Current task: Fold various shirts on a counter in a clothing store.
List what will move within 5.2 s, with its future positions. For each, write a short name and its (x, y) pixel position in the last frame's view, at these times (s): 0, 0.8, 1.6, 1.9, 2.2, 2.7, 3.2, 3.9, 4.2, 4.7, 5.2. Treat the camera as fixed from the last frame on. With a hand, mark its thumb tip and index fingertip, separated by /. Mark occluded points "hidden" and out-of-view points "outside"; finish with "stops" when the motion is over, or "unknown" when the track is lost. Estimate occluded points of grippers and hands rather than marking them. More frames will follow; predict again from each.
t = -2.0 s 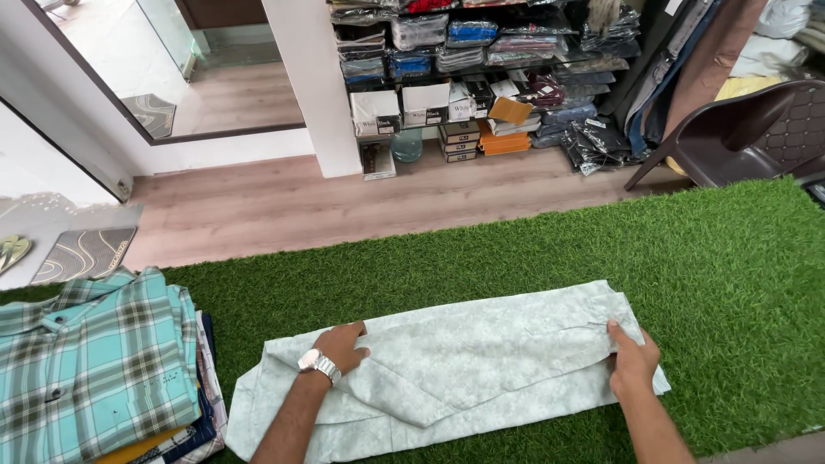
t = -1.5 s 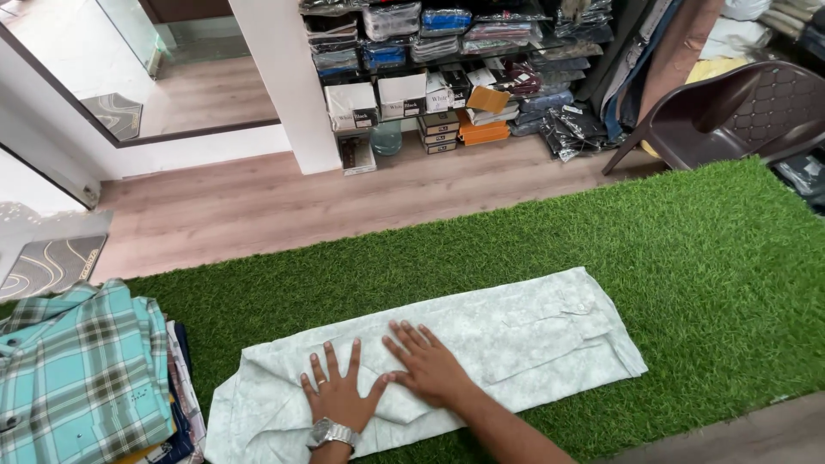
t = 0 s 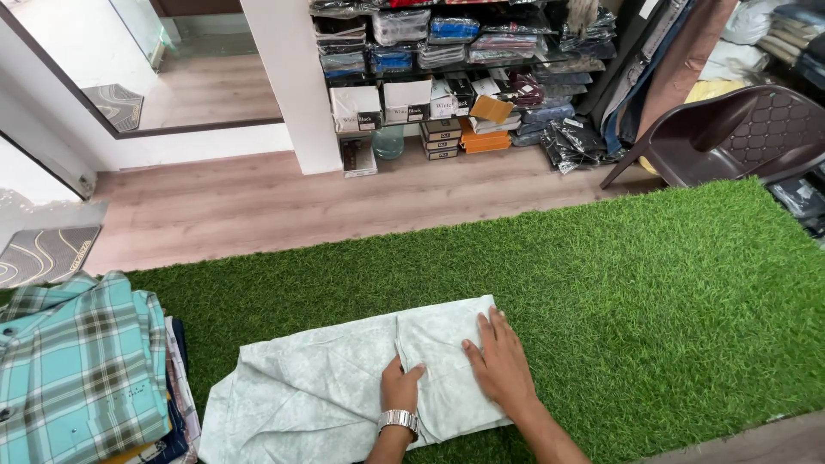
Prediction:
pale mint shirt: (374, 380) (397, 381) (401, 369) (401, 370) (392, 356) (415, 351) (422, 362) (451, 392) (575, 405) (765, 265) (700, 259)
left hand: (424, 363)/(420, 353) (430, 370)/(433, 364) (369, 362)/(351, 350) (359, 384)/(361, 355) (398, 387)/(374, 373) (314, 316)/(334, 307) (371, 395)/(369, 397) (403, 406)/(399, 379) (525, 401)/(529, 366) (690, 244)/(660, 220) (514, 380)/(508, 385)
right hand: (466, 344)/(482, 320) (524, 345)/(530, 343) (423, 361)/(433, 327) (455, 349)/(475, 338) (421, 394)/(427, 386) (419, 432)/(430, 406) (460, 350)/(467, 347) (485, 385)/(485, 380) (619, 406)/(615, 392) outside (562, 356)/(553, 351)

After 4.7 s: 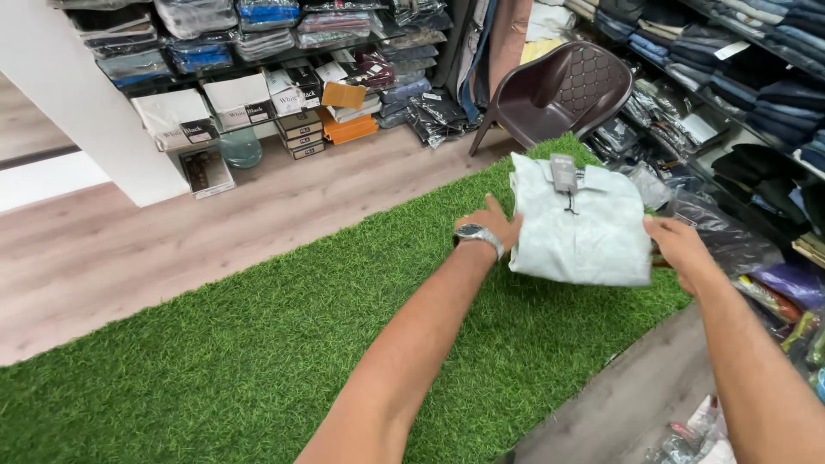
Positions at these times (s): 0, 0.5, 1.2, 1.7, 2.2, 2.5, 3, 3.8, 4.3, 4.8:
pale mint shirt: (580, 222) (538, 226) stops
turquoise plaid shirt: outside outside outside outside outside outside (199, 460) (242, 457) (274, 438) (290, 429)
left hand: (516, 220)/(489, 200) (377, 417)/(374, 422) outside outside outside outside outside outside outside (172, 461)/(128, 445)
right hand: (641, 216)/(638, 215) (430, 363)/(422, 359) outside outside outside (253, 435)/(267, 401) outside outside/(299, 375) (440, 299)/(452, 299) (429, 319)/(464, 305)

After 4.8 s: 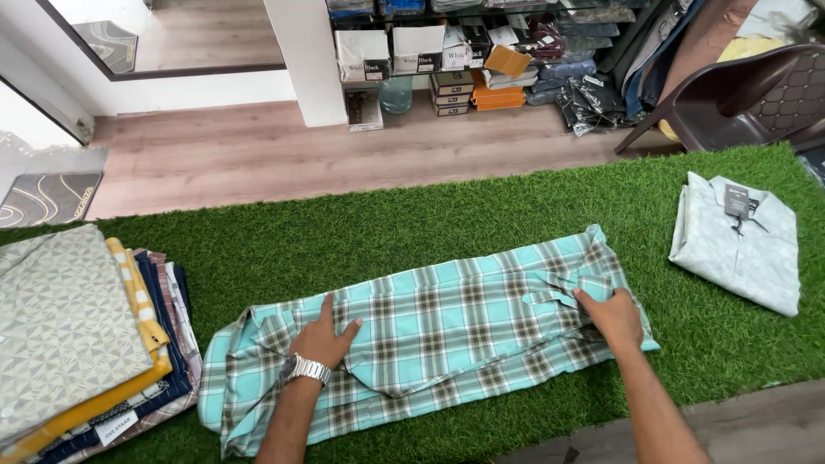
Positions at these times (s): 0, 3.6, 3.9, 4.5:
turquoise plaid shirt: (432, 338) (445, 323) (440, 310) (440, 310)
left hand: (356, 321)/(325, 298) (315, 437)/(303, 422) (340, 400)/(315, 364) (340, 328)/(319, 299)
right hand: (578, 292)/(616, 291) (486, 399)/(493, 374) (522, 327)/(534, 290) (473, 311)/(478, 279)

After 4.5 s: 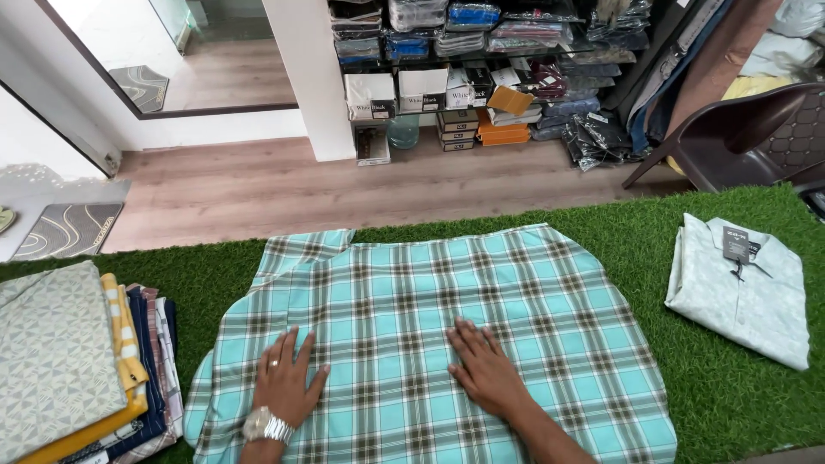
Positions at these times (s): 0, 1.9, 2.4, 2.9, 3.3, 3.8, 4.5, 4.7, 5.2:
turquoise plaid shirt: (432, 348) hidden hidden (433, 350) (431, 344) (428, 347) (412, 344) (413, 346) (435, 344)

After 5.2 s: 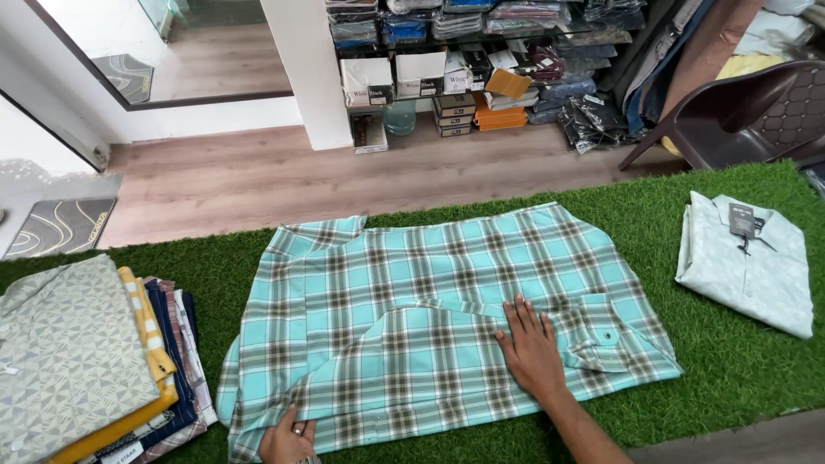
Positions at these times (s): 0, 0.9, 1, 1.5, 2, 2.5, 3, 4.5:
turquoise plaid shirt: (445, 329) (446, 328) (448, 329) (434, 312) (431, 317) (431, 317) (441, 321) (439, 322)
left hand: (292, 408)/(291, 415) (297, 397)/(303, 404) (295, 389)/(305, 390) (360, 394)/(352, 357) (361, 395)/(341, 360) (335, 301)/(310, 282) (394, 330)/(392, 333) (318, 399)/(325, 382)
right hand: (499, 332)/(510, 302) (581, 322)/(568, 311) (566, 278)/(557, 266) (375, 388)/(378, 349) (612, 310)/(645, 289) (593, 301)/(610, 285) (460, 294)/(450, 291) (544, 286)/(539, 283)

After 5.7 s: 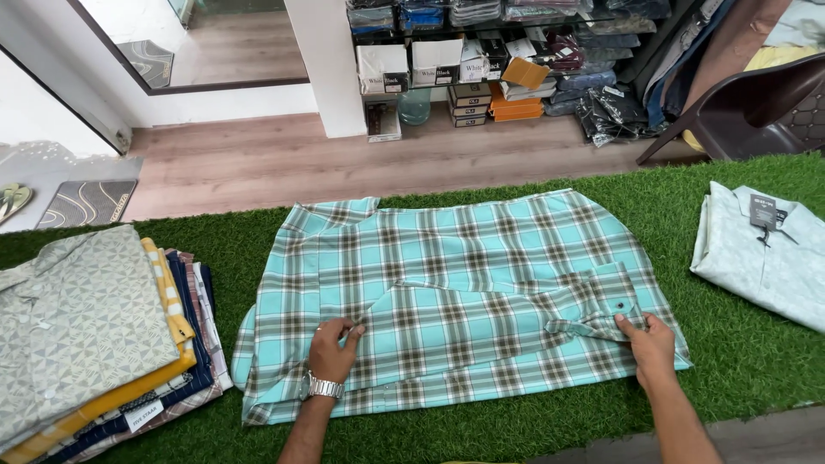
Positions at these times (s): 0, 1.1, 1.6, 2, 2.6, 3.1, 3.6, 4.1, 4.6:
turquoise plaid shirt: (458, 307) (452, 315) (452, 315) (450, 305) (455, 326) (454, 337) (455, 325) stops
left hand: (358, 324)/(351, 323) (391, 345)/(384, 310) (331, 254)/(320, 249) (310, 222)/(297, 231) (296, 362)/(281, 358) (295, 343)/(270, 334) (374, 321)/(357, 293) (379, 324)/(358, 296) (350, 280)/(316, 265)
right hand: (620, 316)/(627, 313) (552, 293)/(578, 269) (555, 242)/(565, 225) (548, 224)/(548, 213) (616, 296)/(608, 297) (602, 329)/(592, 326) (424, 318)/(427, 286) (575, 281)/(601, 255) (568, 278)/(588, 249)

